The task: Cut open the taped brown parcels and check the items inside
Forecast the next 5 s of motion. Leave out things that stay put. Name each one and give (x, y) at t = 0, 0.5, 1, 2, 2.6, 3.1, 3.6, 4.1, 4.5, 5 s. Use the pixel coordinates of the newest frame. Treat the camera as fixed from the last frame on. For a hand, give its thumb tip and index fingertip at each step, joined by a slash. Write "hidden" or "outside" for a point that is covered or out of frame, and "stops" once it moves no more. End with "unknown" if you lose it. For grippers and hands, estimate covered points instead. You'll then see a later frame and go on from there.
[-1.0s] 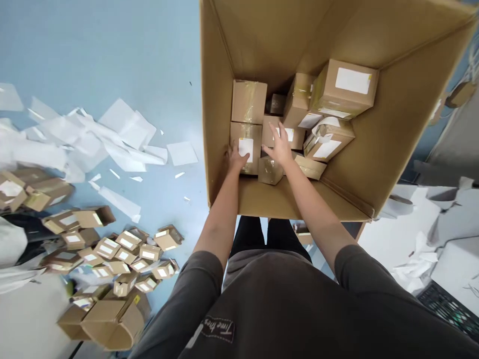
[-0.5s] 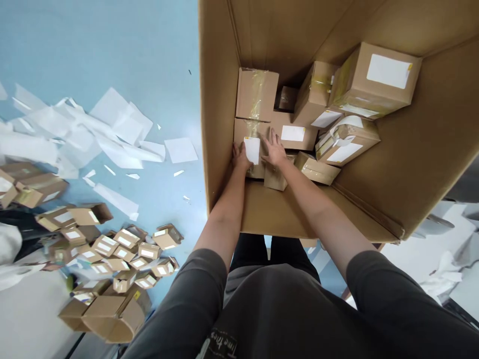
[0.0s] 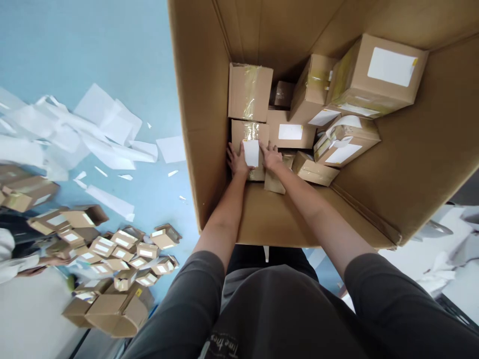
taped brown parcel with white label: (249, 149) (250, 149) (247, 149) outside (470, 358) (430, 307) (443, 320) outside (468, 347) outside
left hand: (254, 169)/(240, 142) (255, 169)/(244, 142) (256, 174)/(246, 142) (412, 338)/outside outside (413, 320)/(433, 304) (408, 318)/(435, 309) outside outside outside
right hand: (264, 163)/(260, 141) (257, 166)/(259, 142) (253, 168)/(256, 141) (391, 310)/outside (422, 348)/(471, 355) (398, 310)/(426, 304) (402, 331)/(425, 333) outside outside outside

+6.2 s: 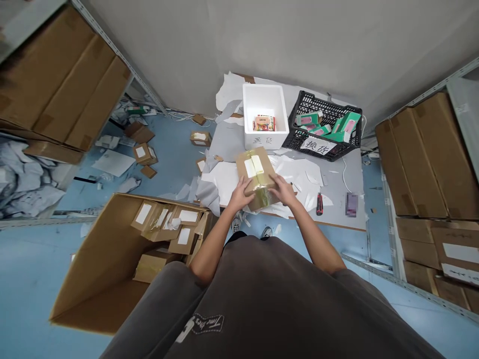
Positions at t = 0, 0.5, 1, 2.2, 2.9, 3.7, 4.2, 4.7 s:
taped brown parcel with white label: (257, 177) (253, 166) (256, 174) (259, 178) (263, 179) stops
yellow and black utility knife: (288, 195) (288, 195) (288, 195) (289, 193) (273, 159) (258, 165) (256, 162) (262, 169)
left hand: (254, 195)/(251, 179) (249, 176)/(245, 167) (248, 181)/(247, 170) (258, 197)/(249, 175) (264, 189)/(252, 170) (261, 184)/(251, 162) stops
right hand: (270, 189)/(268, 174) (265, 166)/(268, 154) (265, 177)/(266, 161) (289, 192)/(293, 190) (269, 164)/(274, 155) (255, 168)/(258, 157) (252, 169)/(256, 163) (256, 179)/(263, 174)

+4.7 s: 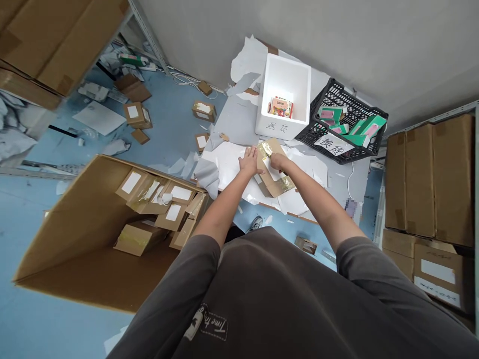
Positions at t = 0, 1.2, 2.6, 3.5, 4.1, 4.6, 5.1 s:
taped brown parcel with white label: (273, 168) (272, 166) (265, 177) (262, 175) (263, 175) (263, 174) (249, 169)
yellow and black utility knife: (272, 160) (310, 203) (308, 215) (305, 194) (312, 204) (297, 192) (295, 183)
left hand: (266, 173)/(258, 150) (268, 190)/(282, 183) (279, 192)/(285, 178) (277, 185)/(284, 177) (282, 184)/(286, 175) (258, 172)/(259, 156) (248, 171)/(229, 163)
right hand: (263, 168)/(271, 164) (297, 192)/(299, 197) (293, 201)/(294, 207) (293, 192)/(292, 188) (300, 193)/(300, 197) (282, 185)/(291, 188) unknown

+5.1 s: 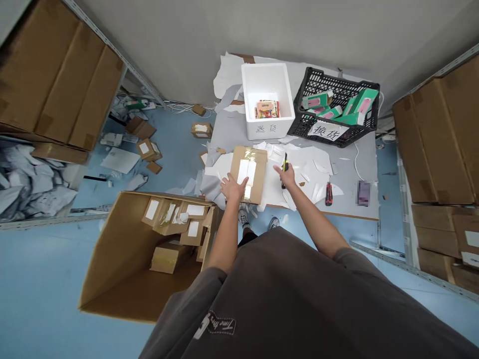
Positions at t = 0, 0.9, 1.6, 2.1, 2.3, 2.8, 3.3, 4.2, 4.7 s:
taped brown parcel with white label: (248, 175) (245, 160) (248, 169) (248, 170) (247, 170) (248, 171) (248, 170) (246, 175) (246, 176)
yellow and black utility knife: (291, 178) (284, 163) (287, 186) (282, 180) (281, 179) (285, 199) (287, 186) (288, 180) (289, 177)
left hand: (246, 176)/(229, 173) (248, 183)/(251, 166) (261, 193)/(266, 174) (260, 195)/(267, 173) (261, 195)/(269, 173) (264, 195)/(268, 173) (264, 178)/(271, 165) (267, 176)/(267, 167) (267, 176)/(267, 167)

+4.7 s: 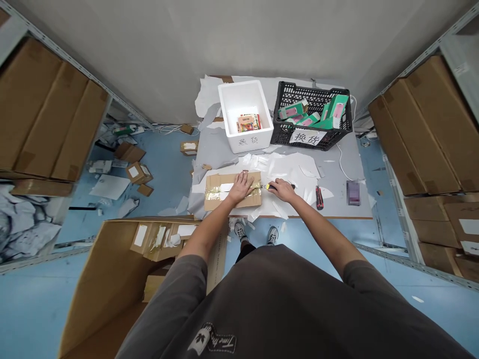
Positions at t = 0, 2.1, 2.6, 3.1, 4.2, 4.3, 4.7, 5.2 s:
taped brown parcel with white label: (233, 190) (240, 181) stops
yellow and black utility knife: (275, 186) (244, 190) (265, 190) (255, 199) (230, 166) (231, 165) (227, 164) (233, 173)
right hand: (268, 188)/(267, 185) (235, 192)/(238, 183) (257, 189)/(260, 188) (245, 191)/(247, 191) (230, 165)/(233, 164) (230, 166)/(233, 164) (226, 172)/(231, 163) (231, 179)/(235, 171)

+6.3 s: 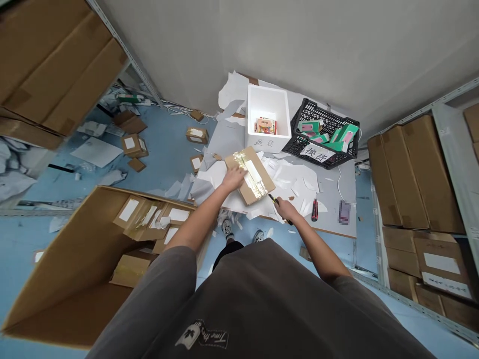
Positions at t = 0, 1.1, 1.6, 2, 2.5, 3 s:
taped brown parcel with white label: (250, 176) (244, 184) stops
yellow and black utility knife: (280, 208) (282, 194) (284, 200) (284, 198) stops
left hand: (244, 185)/(246, 173) (261, 205)/(263, 186) (259, 206)/(262, 184) (262, 192)/(262, 181) (259, 187)/(265, 174) (260, 188)/(267, 176)
right hand: (272, 203)/(274, 205) (277, 187)/(279, 191) (271, 196)/(276, 199) (278, 195)/(281, 200) (277, 195)/(277, 195) (279, 195)/(278, 194)

